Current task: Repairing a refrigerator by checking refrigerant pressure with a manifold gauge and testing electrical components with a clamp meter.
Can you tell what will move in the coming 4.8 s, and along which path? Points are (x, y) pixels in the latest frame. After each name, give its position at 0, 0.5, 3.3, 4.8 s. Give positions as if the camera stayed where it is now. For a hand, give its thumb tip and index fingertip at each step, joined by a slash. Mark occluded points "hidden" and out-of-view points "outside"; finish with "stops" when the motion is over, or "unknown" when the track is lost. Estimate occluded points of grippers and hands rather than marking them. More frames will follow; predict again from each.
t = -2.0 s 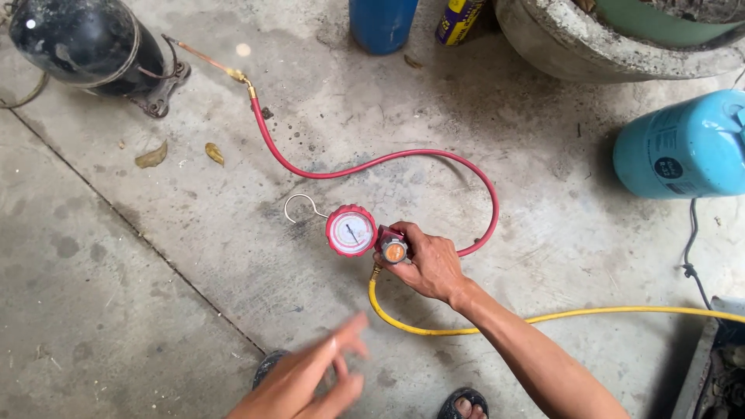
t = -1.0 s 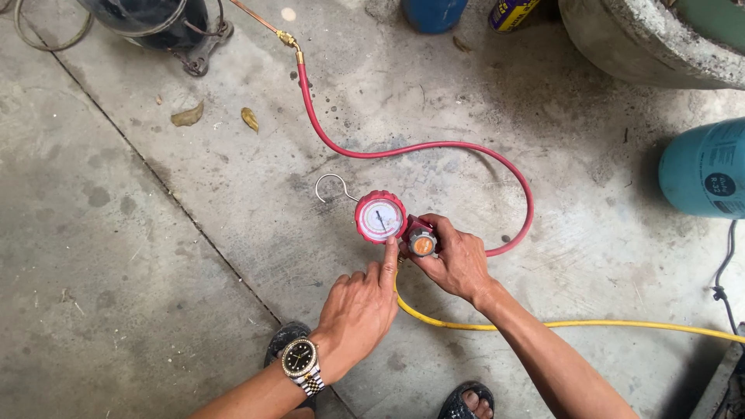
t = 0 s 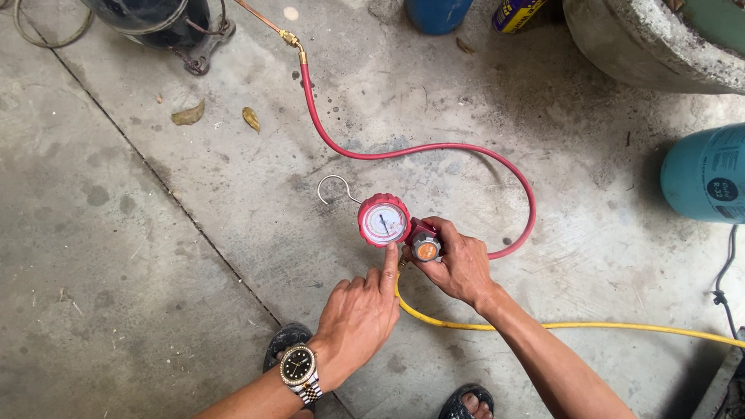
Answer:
left hand: (392, 294)/(393, 245) (394, 294)/(393, 245) (299, 400)/(241, 308) (384, 243)/(372, 181)

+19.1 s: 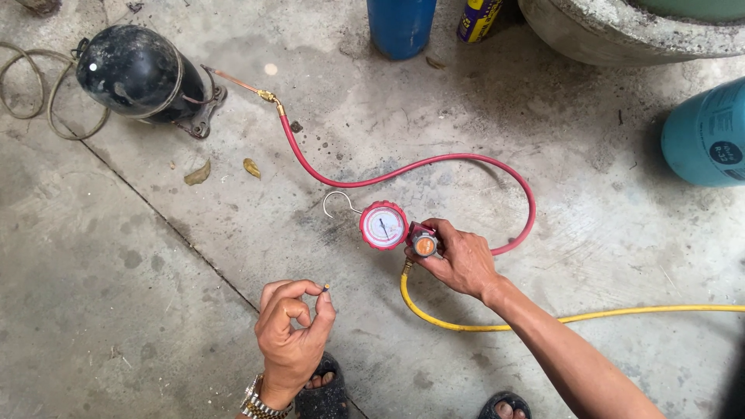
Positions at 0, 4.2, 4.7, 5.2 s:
small blue and white pen-like tool: hidden hidden (336, 384) (312, 126)

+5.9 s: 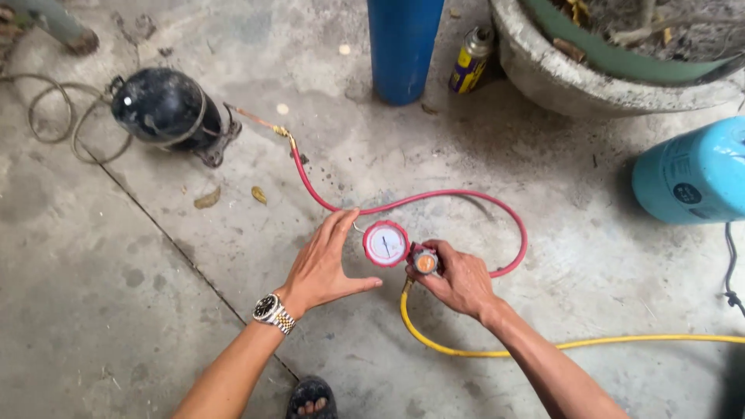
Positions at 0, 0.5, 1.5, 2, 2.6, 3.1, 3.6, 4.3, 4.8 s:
left hand: (379, 284)/(358, 209) (393, 274)/(377, 213) (398, 274)/(382, 223) stops

